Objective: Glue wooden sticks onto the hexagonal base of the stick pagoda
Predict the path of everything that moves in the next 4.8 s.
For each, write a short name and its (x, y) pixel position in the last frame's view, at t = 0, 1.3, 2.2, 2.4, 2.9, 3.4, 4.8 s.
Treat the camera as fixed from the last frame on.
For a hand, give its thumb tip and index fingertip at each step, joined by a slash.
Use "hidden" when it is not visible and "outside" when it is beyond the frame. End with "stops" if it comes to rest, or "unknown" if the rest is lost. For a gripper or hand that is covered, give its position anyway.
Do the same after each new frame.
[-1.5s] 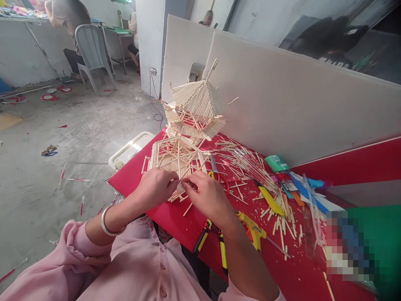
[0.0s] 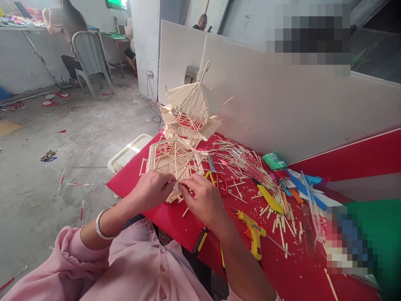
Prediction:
scissors with yellow and red handles: (214, 173) (214, 173) (214, 173) (214, 173) (214, 173) (214, 173) (207, 240)
short wooden stick piece: (177, 182) (177, 183) (180, 208) (192, 219) (206, 218) (220, 211) (202, 215)
left hand: (171, 182)/(173, 189) (171, 182)/(175, 188) (181, 204)/(174, 218) (195, 219)/(182, 229) (208, 218)/(201, 220) (223, 214)/(213, 212) (208, 217)/(200, 219)
right hand: (182, 185)/(177, 186) (182, 185)/(177, 185) (184, 209)/(183, 216) (192, 219)/(191, 224) (205, 237)/(224, 224) (224, 192)/(227, 186) (204, 242)/(206, 221)

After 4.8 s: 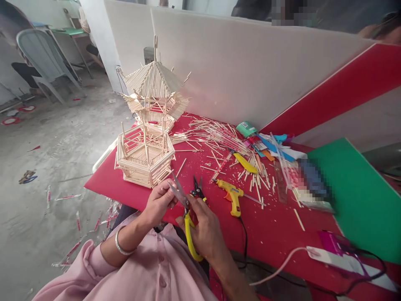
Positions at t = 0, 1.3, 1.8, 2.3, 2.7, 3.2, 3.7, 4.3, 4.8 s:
scissors with yellow and red handles: (187, 211) (188, 212) (187, 210) (187, 211) (186, 208) (207, 188) (185, 155) (157, 143) (157, 143)
short wooden stick piece: (174, 188) (171, 195) (169, 192) (169, 188) (170, 185) (170, 182) (158, 181) (145, 167) (148, 166)
left hand: (177, 187)/(175, 193) (184, 191)/(173, 199) (180, 190)/(170, 197) (177, 190)/(166, 200) (177, 193)/(169, 197) (174, 180)/(171, 194) (158, 179)/(164, 187) (138, 170)/(144, 165) (141, 171)/(149, 169)
right hand: (183, 213)/(184, 195) (190, 212)/(187, 197) (185, 210)/(187, 193) (187, 210)/(184, 196) (185, 207)/(185, 190) (195, 187)/(201, 180) (187, 164)/(186, 162) (153, 168)/(153, 170) (151, 164)/(151, 168)

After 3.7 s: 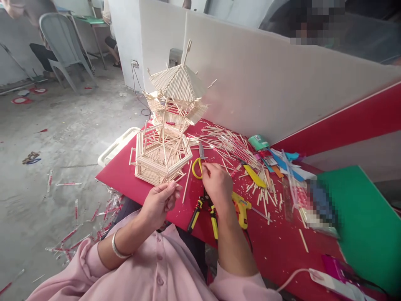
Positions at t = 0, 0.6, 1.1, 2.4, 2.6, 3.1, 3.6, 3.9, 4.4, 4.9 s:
scissors with yellow and red handles: (202, 161) (188, 147) (188, 147) (188, 147) (188, 147) (188, 147) (188, 147) (208, 162) (227, 160) (219, 209)
short wooden stick piece: (177, 184) (165, 168) (166, 167) (167, 165) (167, 165) (170, 178) (192, 200) (201, 194) (197, 184) (195, 189)
left hand: (179, 182)/(180, 190) (159, 170)/(163, 165) (159, 170)/(165, 170) (157, 169)/(164, 169) (157, 169)/(164, 169) (168, 176)/(164, 187) (196, 197)/(188, 203) (204, 194)/(197, 196) (200, 185)/(194, 185) (200, 188)/(193, 192)
right hand: (201, 169)/(199, 167) (173, 170)/(172, 171) (170, 165)/(168, 169) (169, 165)/(168, 169) (169, 166)/(168, 169) (172, 177)/(171, 182) (207, 209)/(207, 200) (200, 173)/(206, 166) (207, 172)/(220, 158) (200, 204)/(205, 189)

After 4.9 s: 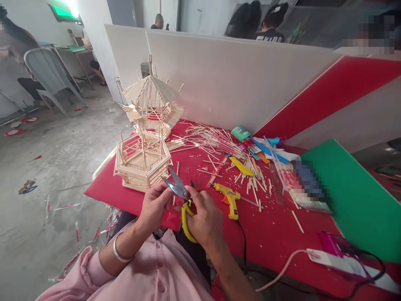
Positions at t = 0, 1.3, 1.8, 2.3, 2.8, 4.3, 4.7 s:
scissors with yellow and red handles: (186, 201) (187, 207) (187, 206) (188, 206) (197, 168) (189, 159) (189, 159)
short wooden stick piece: (172, 187) (170, 191) (171, 192) (172, 190) (170, 193) (146, 171) (146, 171)
left hand: (175, 186)/(173, 191) (175, 190)/(172, 195) (176, 189)/(173, 195) (175, 189)/(174, 194) (169, 192)/(169, 195) (138, 177)/(145, 174) (139, 175)/(146, 176)
right hand: (183, 202)/(186, 186) (186, 206)/(187, 192) (185, 206)/(187, 190) (185, 205)/(188, 190) (194, 169)/(201, 165) (148, 171)/(147, 171) (151, 170)/(147, 173)

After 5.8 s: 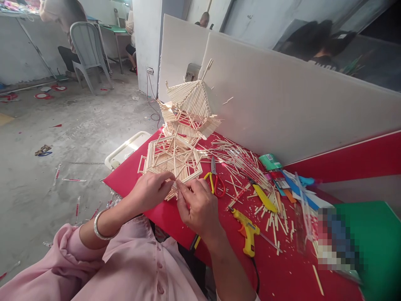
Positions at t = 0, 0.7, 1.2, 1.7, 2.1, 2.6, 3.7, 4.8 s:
left hand: (168, 181)/(173, 183) (171, 183)/(171, 192) (174, 182)/(171, 191) (172, 185)/(176, 187) (174, 185)/(179, 187) (172, 183)/(177, 186) (172, 185)/(177, 188) (169, 176)/(185, 156)

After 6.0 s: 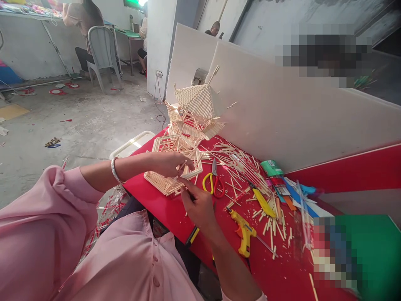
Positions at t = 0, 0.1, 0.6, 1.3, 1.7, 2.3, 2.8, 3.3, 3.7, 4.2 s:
short wooden stick piece: (178, 176) (177, 177) (177, 177) (178, 177) (179, 177) (178, 177) (177, 177) (175, 178) (174, 187) (183, 206)
left hand: (172, 174)/(191, 173) (172, 174)/(192, 172) (174, 173)/(191, 172) (174, 173)/(190, 172) (172, 172)/(190, 171) (175, 174)/(191, 171) (170, 173)/(187, 168) (167, 176)/(172, 176) (170, 191)/(174, 192) (186, 209)/(185, 209)
right hand: (183, 188)/(178, 177) (183, 188)/(177, 178) (184, 187)/(176, 177) (184, 187)/(177, 177) (186, 186)/(178, 176) (185, 187)/(177, 176) (184, 186)/(176, 176) (180, 178)/(176, 177) (178, 175)/(177, 177) (190, 205)/(188, 213)

